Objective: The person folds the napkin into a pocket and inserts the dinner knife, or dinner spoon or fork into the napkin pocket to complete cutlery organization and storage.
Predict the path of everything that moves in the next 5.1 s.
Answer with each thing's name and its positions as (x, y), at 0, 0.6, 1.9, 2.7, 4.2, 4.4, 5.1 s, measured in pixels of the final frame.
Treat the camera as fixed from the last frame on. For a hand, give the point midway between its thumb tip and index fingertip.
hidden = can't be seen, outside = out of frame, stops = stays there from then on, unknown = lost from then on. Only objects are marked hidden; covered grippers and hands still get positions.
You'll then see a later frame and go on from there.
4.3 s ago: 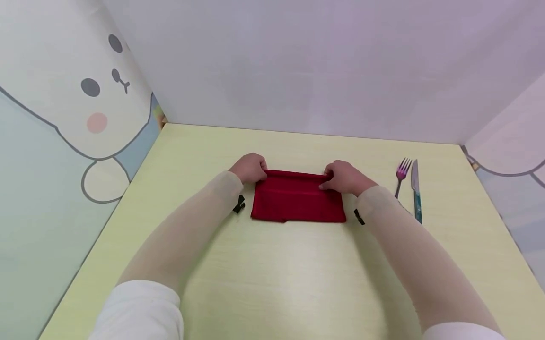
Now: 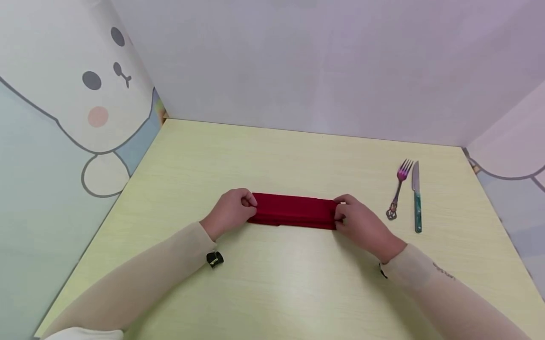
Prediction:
left hand: (253, 210) (252, 213) (273, 230) (275, 230) (276, 234) (271, 221) (254, 206)
right hand: (340, 227) (315, 220) (301, 230) (282, 232) (307, 233) (310, 227) (271, 216)

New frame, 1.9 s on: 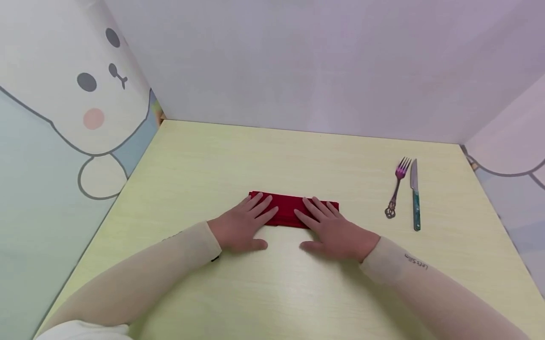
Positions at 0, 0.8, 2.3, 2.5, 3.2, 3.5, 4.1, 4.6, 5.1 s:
left hand: (271, 230) (274, 230) (275, 234) (269, 221) (252, 207) (253, 210) (255, 210) (256, 221) (260, 222)
right hand: (299, 230) (280, 232) (306, 233) (309, 227) (270, 216) (264, 219) (268, 211) (271, 208) (272, 206)

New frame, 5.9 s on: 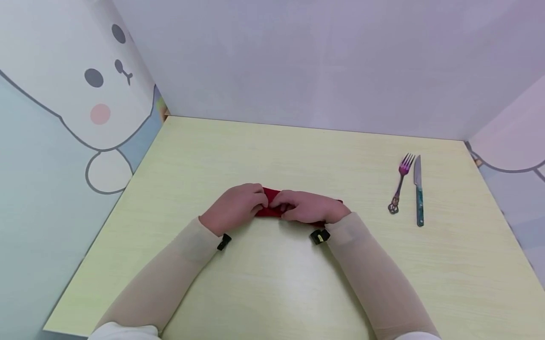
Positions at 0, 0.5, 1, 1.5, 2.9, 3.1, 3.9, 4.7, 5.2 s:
left hand: (261, 210) (260, 210) (254, 204) (252, 200) (252, 202) (251, 200) (258, 226) (266, 219) (264, 220)
right hand: (276, 215) (278, 219) (271, 217) (268, 219) (272, 222) (284, 223) (329, 228) (335, 232) (346, 233)

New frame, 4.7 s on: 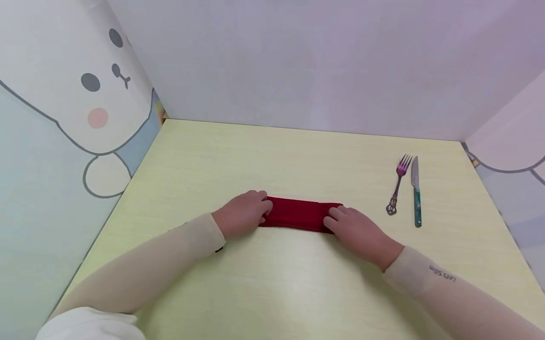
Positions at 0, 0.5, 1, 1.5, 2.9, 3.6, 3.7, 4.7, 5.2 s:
left hand: (264, 221) (262, 222) (280, 231) unknown
right hand: (333, 234) (344, 234) (305, 237) (307, 239) (323, 237) (334, 234) (334, 234) (335, 229) (336, 214)

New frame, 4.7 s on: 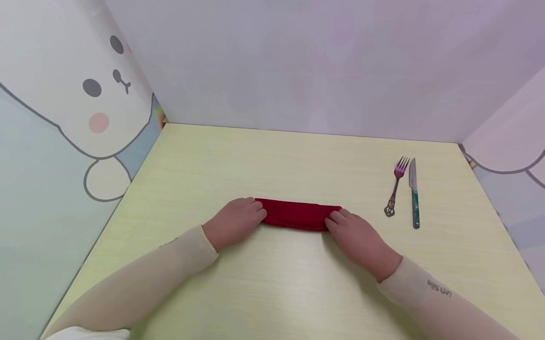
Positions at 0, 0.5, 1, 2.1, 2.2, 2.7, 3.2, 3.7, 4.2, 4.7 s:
red cloth napkin: (295, 215) (295, 209) (296, 205) (296, 205) (297, 204) (298, 204) (299, 204) (295, 203) (289, 206) (287, 208)
left hand: (254, 223) (258, 204) (263, 186) (270, 220) (272, 219) (272, 218) (274, 220) (273, 226) (278, 247) (295, 264)
right hand: (334, 231) (334, 215) (332, 196) (309, 228) (311, 228) (326, 231) (315, 239) (315, 231) (304, 212) (294, 205)

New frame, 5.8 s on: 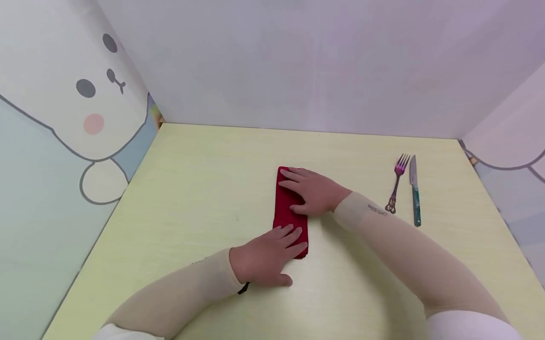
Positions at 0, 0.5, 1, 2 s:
right hand: (285, 196) (283, 193) (300, 196) (394, 176)

